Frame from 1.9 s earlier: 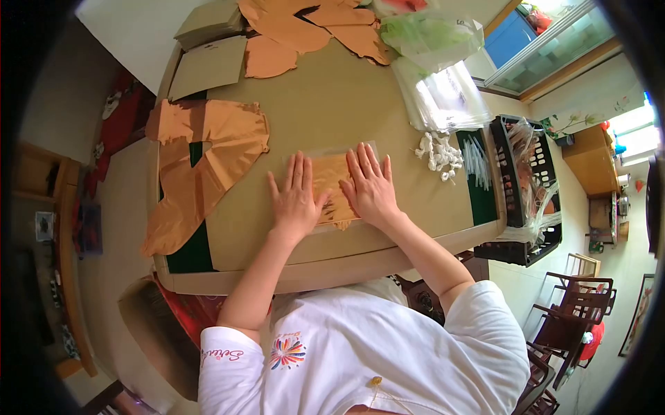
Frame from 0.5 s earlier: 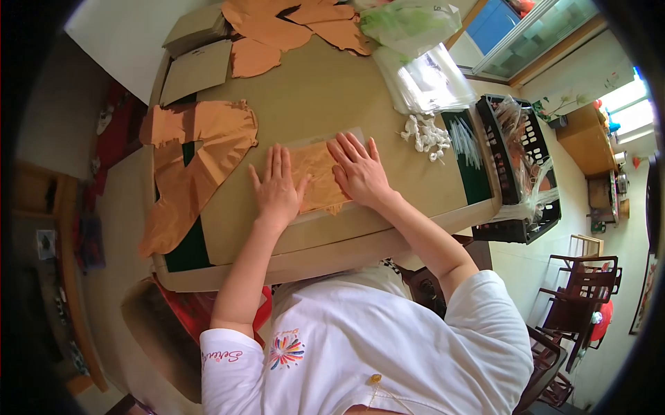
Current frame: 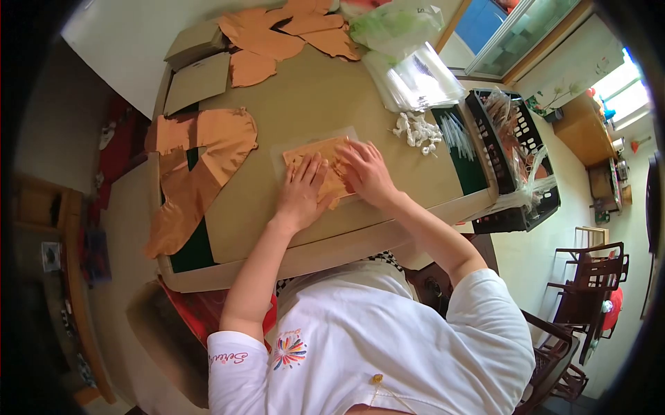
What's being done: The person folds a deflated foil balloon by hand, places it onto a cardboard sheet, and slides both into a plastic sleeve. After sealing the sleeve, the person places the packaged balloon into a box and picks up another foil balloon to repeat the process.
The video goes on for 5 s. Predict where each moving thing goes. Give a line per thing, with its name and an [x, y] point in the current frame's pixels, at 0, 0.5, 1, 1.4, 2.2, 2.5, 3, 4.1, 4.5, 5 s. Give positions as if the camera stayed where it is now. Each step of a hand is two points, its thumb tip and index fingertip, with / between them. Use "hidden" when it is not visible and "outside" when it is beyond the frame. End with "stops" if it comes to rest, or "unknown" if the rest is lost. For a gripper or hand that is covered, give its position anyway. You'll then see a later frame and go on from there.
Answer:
left hand: [333, 196]/[323, 161] [338, 201]/[324, 159] [327, 183]/[323, 160] [325, 182]/[323, 160] unknown
right hand: [348, 171]/[339, 155] [368, 208]/[350, 193] [371, 205]/[348, 196] [363, 214]/[336, 210] [368, 214]/[337, 209] [368, 209]/[342, 203] [360, 210]/[334, 204] [360, 205]/[332, 197] [370, 209]/[344, 202] [367, 200]/[340, 197]

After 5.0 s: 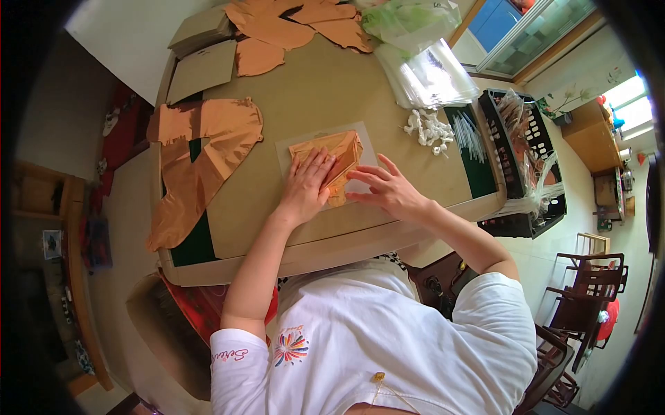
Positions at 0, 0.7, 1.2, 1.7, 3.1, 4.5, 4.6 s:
left hand: [326, 188]/[331, 155] [325, 187]/[331, 155] [321, 179]/[327, 152] [325, 184]/[330, 153] [325, 185]/[334, 155] [332, 170]/[325, 142] [332, 171]/[325, 142]
right hand: [375, 199]/[348, 196] [366, 208]/[343, 203] [356, 189]/[334, 178] [352, 187]/[333, 177] [340, 188]/[337, 174] [337, 158]/[335, 135] [337, 159]/[336, 135]

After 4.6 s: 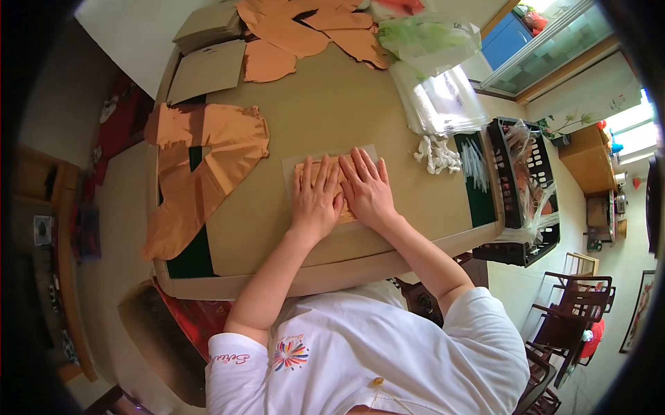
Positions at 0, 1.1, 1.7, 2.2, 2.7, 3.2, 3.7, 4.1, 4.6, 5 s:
folded rose-gold foil balloon: [335, 190] [340, 189] [340, 189] [340, 189] [340, 189] [340, 189] [340, 189] [340, 189] [347, 191] [391, 209]
cardboard backing sheet: [335, 192] [335, 192] [335, 192] [335, 192] [335, 192] [335, 192] [335, 192] [335, 192] [347, 192] [388, 209]
clear plastic sleeve with printed warning: hidden [448, 91] [453, 91] [363, 92] [342, 92] stops
right hand: [345, 183]/[346, 158] [439, 103]/[445, 102] [460, 117]/[460, 117] [380, 132]/[378, 129] [374, 133]/[377, 129] [421, 201]/[415, 204] [412, 198]/[410, 192] [405, 194]/[403, 188] [373, 183]/[375, 176] [421, 206]/[417, 197]

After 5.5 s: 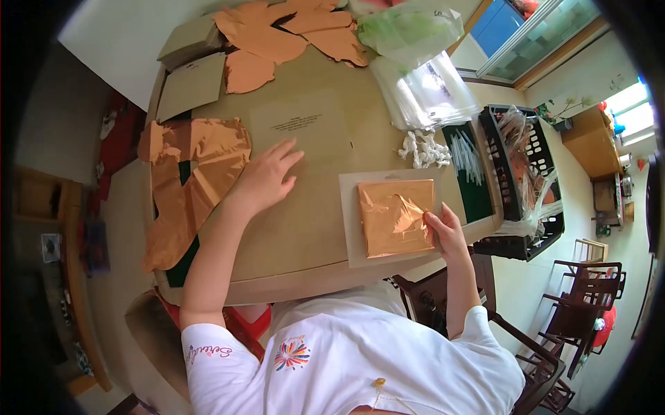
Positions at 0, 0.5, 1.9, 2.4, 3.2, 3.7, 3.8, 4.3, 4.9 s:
folded rose-gold foil balloon: [397, 217] [381, 197] [334, 207] [338, 206] [317, 185] [315, 195] stops
cardboard backing sheet: [393, 217] [378, 197] [332, 209] [336, 208] [312, 185] [311, 195] stops
clear plastic sleeve with printed warning: [298, 133] [295, 129] [296, 160] [300, 163] [302, 160] [308, 173] [312, 172] [314, 194] [321, 218]
left hand: [293, 176]/[296, 153] [295, 152]/[295, 149] [314, 191]/[316, 183] [320, 191]/[324, 181] [253, 184]/[253, 171] [308, 177]/[315, 166] [310, 181]/[319, 170] [319, 205]/[326, 195] [331, 253]/[335, 252]
right hand: [427, 209]/[425, 204] [412, 196]/[410, 187] [359, 193]/[364, 181] [364, 192]/[372, 174] [350, 202]/[333, 188] [342, 210]/[324, 197] [343, 211]/[323, 197] [334, 224]/[332, 221] [339, 228]/[336, 224]

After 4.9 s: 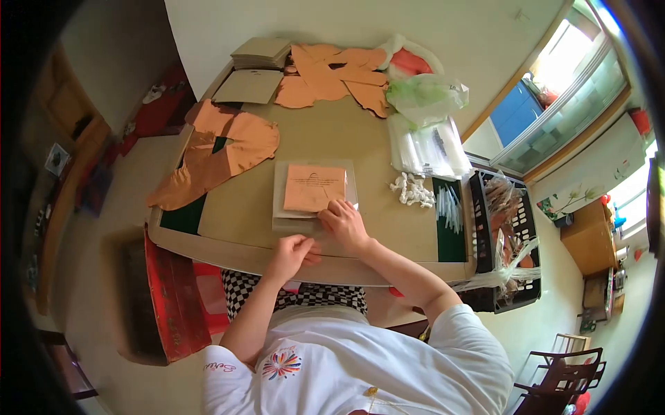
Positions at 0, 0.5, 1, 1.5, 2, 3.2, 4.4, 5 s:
folded rose-gold foil balloon: [315, 189] [306, 200] [303, 198] [307, 200] [304, 202] [299, 182] stops
cardboard backing sheet: [315, 190] [306, 200] [300, 200] [307, 201] [304, 202] [297, 182] stops
clear plastic sleeve with printed warning: [315, 194] [306, 200] [300, 203] [309, 203] [306, 204] [301, 185] stops
small white ribbon bundle: hidden hidden [399, 189] [380, 211] stops
translucent plastic straw: hidden hidden hidden hidden [450, 215] [317, 212] [284, 218] [299, 215]
left hand: [311, 239]/[315, 240] [297, 228]/[308, 212] [297, 206]/[305, 201] [307, 226]/[314, 213] [312, 230]/[318, 216] [283, 226]/[278, 199] stops
right hand: [325, 223]/[323, 218] [319, 242]/[314, 234] [400, 199]/[398, 196] [442, 195]/[444, 193] [449, 222]/[454, 224] [334, 218]/[334, 214] [289, 233]/[296, 233] [313, 227]/[307, 206]

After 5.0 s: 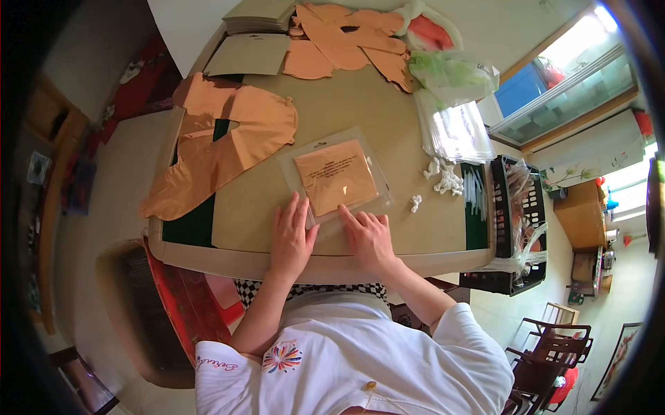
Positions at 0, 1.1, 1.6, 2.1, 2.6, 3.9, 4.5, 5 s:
left hand: [316, 226]/[306, 199] [298, 221]/[293, 193] [304, 224]/[294, 194] [303, 221]/[299, 195] [300, 219]/[295, 199] [373, 230]/[373, 225] [363, 232]/[356, 231] [134, 162]/[133, 159]
right hand: [351, 227]/[343, 205] [327, 241]/[317, 224] [328, 245]/[316, 227] [371, 225]/[370, 209] [363, 224]/[351, 209] [375, 210]/[378, 214] [381, 209]/[383, 214] [389, 212]/[390, 215]

